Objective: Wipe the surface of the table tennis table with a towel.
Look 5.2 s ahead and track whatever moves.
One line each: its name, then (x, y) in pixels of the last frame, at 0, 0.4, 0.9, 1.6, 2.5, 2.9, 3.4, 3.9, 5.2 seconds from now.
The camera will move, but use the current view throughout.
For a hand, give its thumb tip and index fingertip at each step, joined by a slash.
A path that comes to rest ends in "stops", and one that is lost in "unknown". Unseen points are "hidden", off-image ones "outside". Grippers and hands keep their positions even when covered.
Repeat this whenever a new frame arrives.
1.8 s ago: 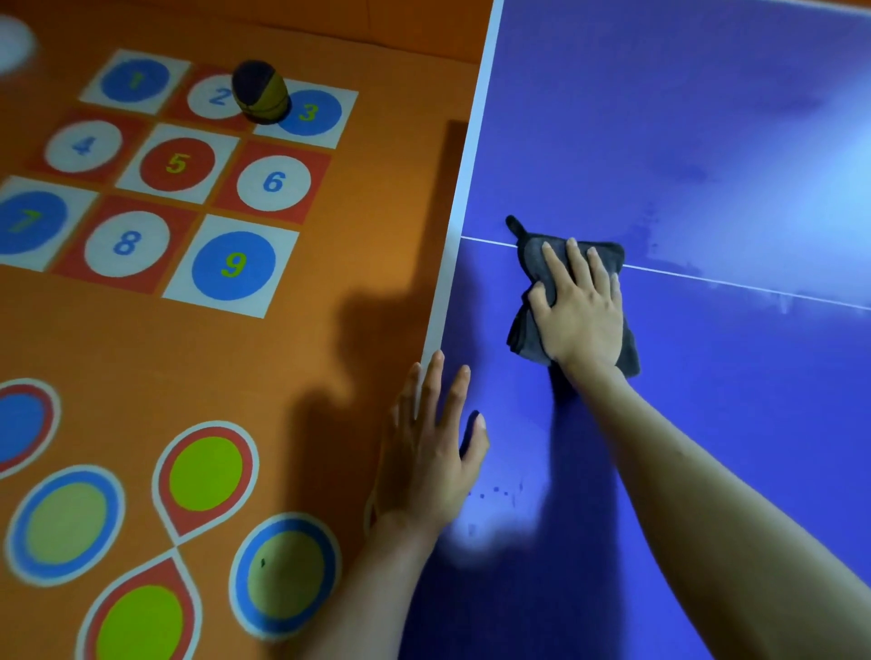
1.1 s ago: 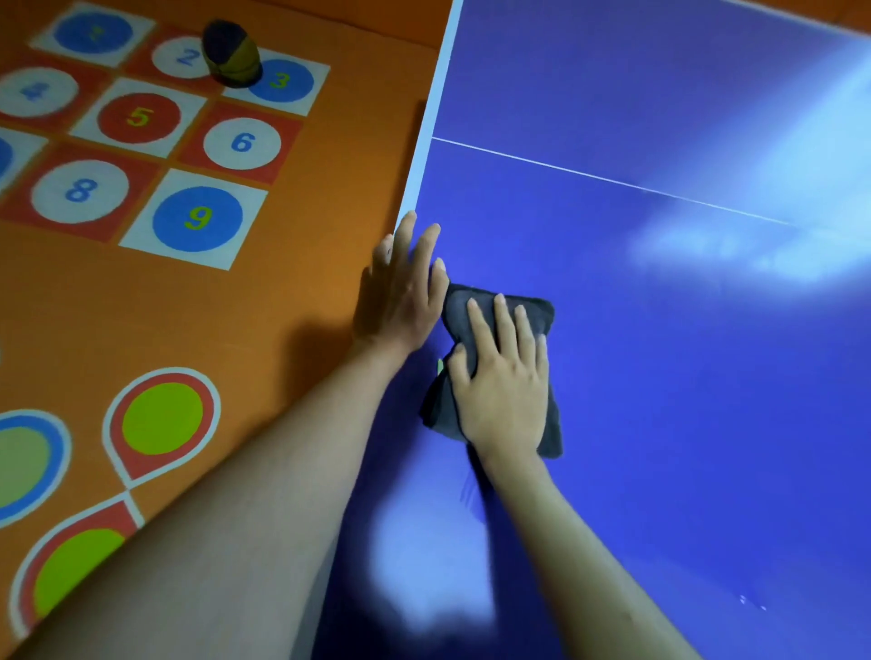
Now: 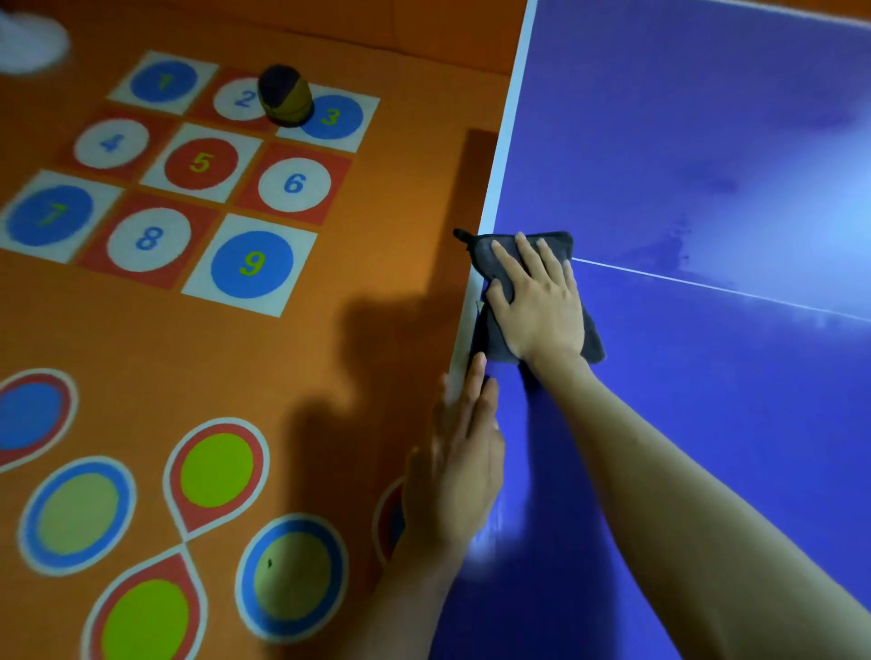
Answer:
dark gray towel: (533, 298) (519, 320) (485, 495) outside outside (574, 634) outside outside outside
left hand: (489, 424)/(491, 384) (474, 429)/(488, 380) (361, 508)/(389, 474) outside outside outside outside outside outside
right hand: (500, 281)/(503, 246) (484, 310)/(489, 270) (445, 483)/(454, 427) outside (528, 630)/(550, 563) (539, 611)/(555, 543) outside outside outside

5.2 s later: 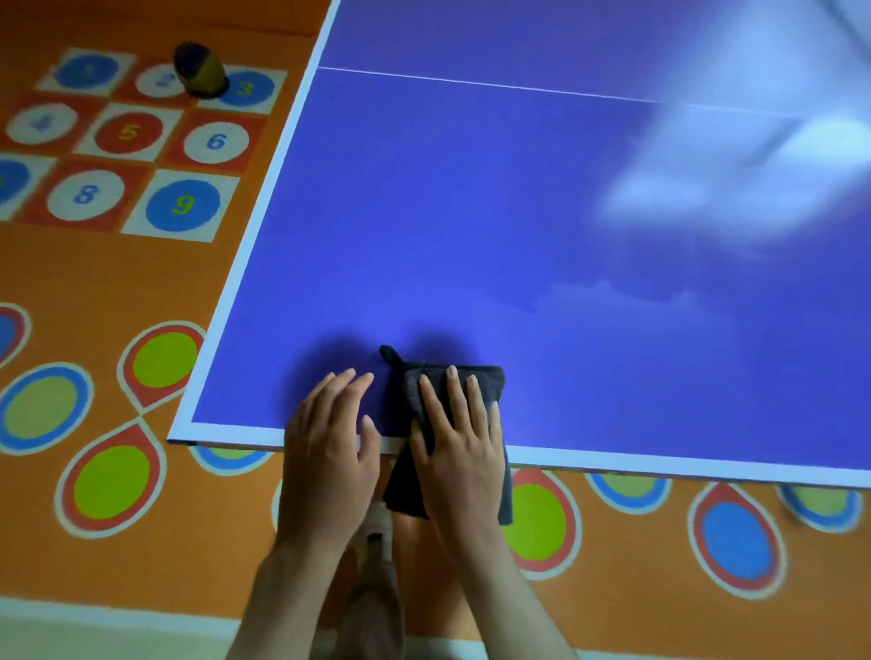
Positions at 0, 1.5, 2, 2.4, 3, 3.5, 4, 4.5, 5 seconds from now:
dark gray towel: (452, 441) (542, 381) (572, 350) (579, 235) (613, 332) (673, 438) (674, 288) (675, 259) (743, 385)
left hand: (365, 422)/(365, 380) (482, 391)/(474, 351) (504, 358)/(505, 329) (502, 308)/(507, 289) (565, 378)/(566, 357) (642, 428)/(639, 401) (634, 352)/(642, 325) (634, 354)/(643, 330) (654, 388)/(644, 369)
right hand: (422, 423)/(432, 381) (514, 363)/(522, 325) (542, 331)/(554, 294) (554, 218)/(561, 191) (586, 318)/(590, 285) (639, 418)/(648, 376) (648, 271)/(657, 239) (652, 245)/(655, 218) (711, 370)/(719, 331)

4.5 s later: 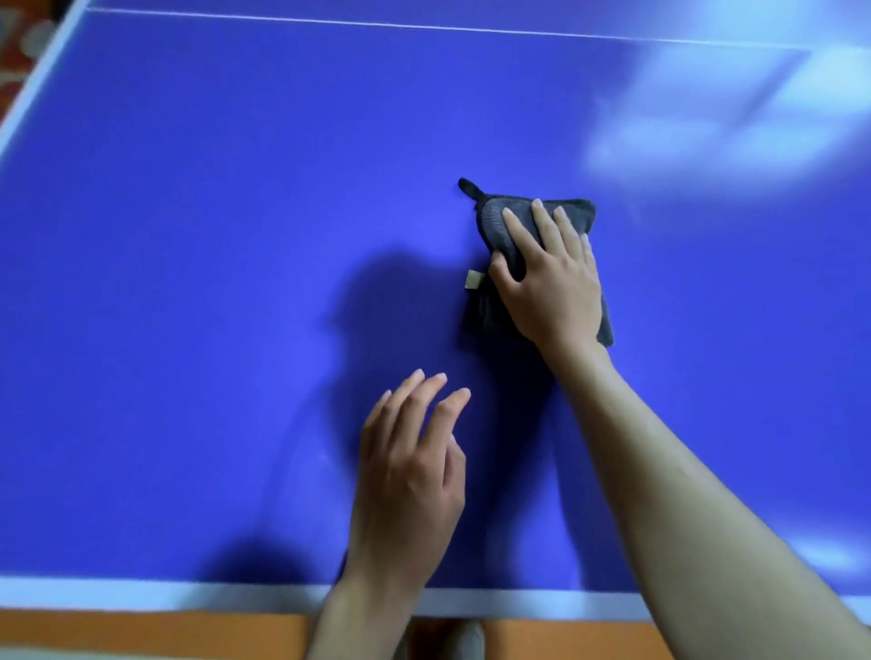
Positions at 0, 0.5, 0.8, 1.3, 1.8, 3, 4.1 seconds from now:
dark gray towel: (539, 271) (600, 468) (623, 546) (646, 543) (405, 534) outside (400, 372)
left hand: (437, 432)/(456, 395) (448, 493)/(447, 457) (443, 497)/(439, 464) (447, 497)/(441, 465) (203, 502)/(216, 465) outside (240, 367)/(260, 338)
right hand: (502, 254)/(514, 211) (557, 446)/(574, 387) (572, 519)/(593, 457) (600, 513)/(617, 450) (366, 505)/(386, 440) outside (376, 356)/(385, 303)

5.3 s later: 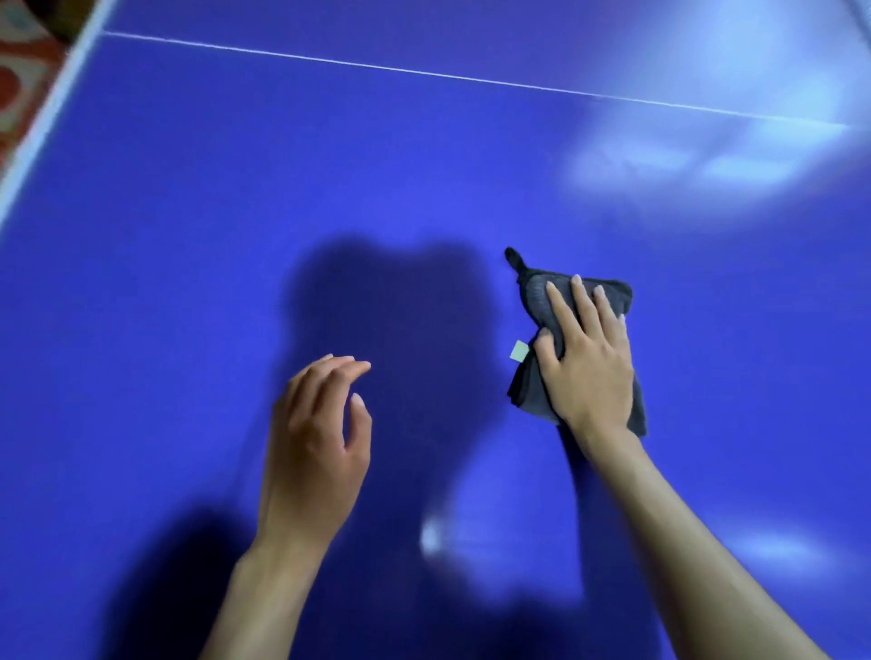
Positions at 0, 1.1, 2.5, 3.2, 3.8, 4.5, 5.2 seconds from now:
dark gray towel: (578, 351) (30, 314) (448, 258) (618, 268) (464, 223) (131, 189) (136, 143)
left hand: (352, 400)/(361, 368) outside (318, 274)/(337, 262) (428, 262)/(439, 255) (290, 249)/(306, 239) outside outside/(20, 189)
right hand: (550, 332)/(557, 285) outside/(14, 250) (430, 242)/(434, 203) (593, 251)/(598, 213) (438, 203)/(444, 164) (89, 176)/(110, 138) (97, 118)/(120, 89)

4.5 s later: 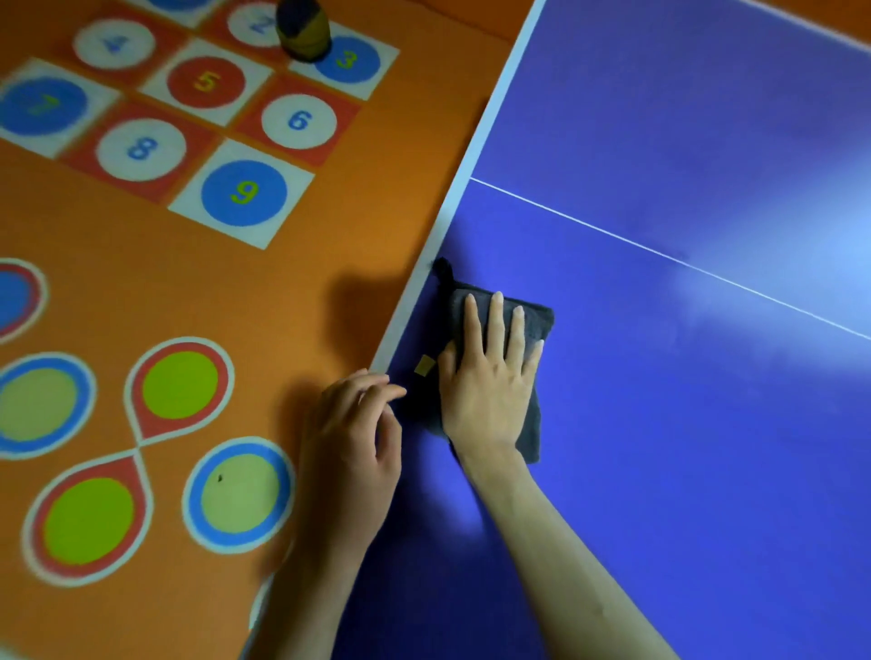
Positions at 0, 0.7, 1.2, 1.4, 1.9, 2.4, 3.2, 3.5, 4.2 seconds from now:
dark gray towel: (490, 370) (499, 317) (698, 394) (776, 428) outside outside (593, 274) (487, 239) (415, 421)
left hand: (379, 409)/(396, 393) (409, 391)/(428, 377) (592, 418)/(601, 407) (669, 436)/(675, 426) (786, 462)/(783, 453) (710, 412)/(710, 405) (465, 330)/(478, 325) (366, 336)/(385, 329) (292, 368)/(325, 349)
right hand: (459, 349)/(478, 307) (483, 293)/(494, 256) (690, 371)/(697, 332) (769, 405)/(776, 365) outside outside (571, 248)/(584, 216) (468, 211)/(470, 185) (408, 360)/(396, 322)

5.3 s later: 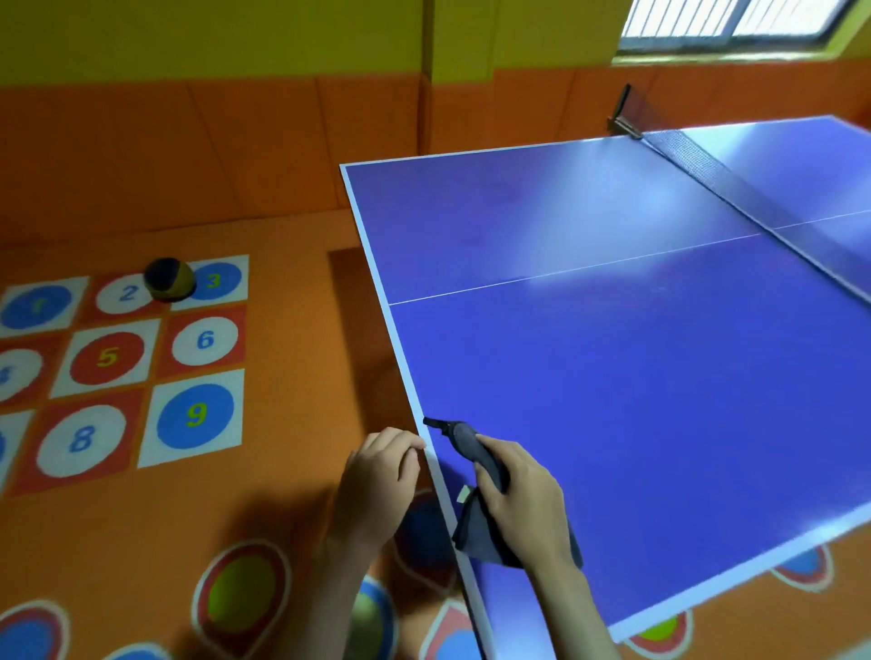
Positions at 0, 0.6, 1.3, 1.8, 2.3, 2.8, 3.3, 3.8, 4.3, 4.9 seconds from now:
dark gray towel: (504, 506) (377, 363) (347, 206) (332, 140) (369, 116) (400, 112) (378, 122) (369, 150) (384, 207) (391, 262)
left hand: (404, 452)/(421, 451) (279, 315)/(290, 311) (300, 171)/(309, 173) (299, 101)/(306, 104) (353, 92)/(359, 97) (412, 89)/(416, 94) (423, 114)/(424, 120) (419, 145)/(420, 153) (432, 208)/(435, 214) (428, 233)/(435, 246)
right hand: (484, 467)/(475, 444) (376, 343)/(372, 323) (353, 187)/(355, 182) (338, 128)/(341, 122) (380, 107)/(383, 104) (414, 107)/(420, 107) (390, 123)/(398, 125) (377, 153)/(381, 159) (386, 209)/(386, 215) (410, 265)/(408, 279)

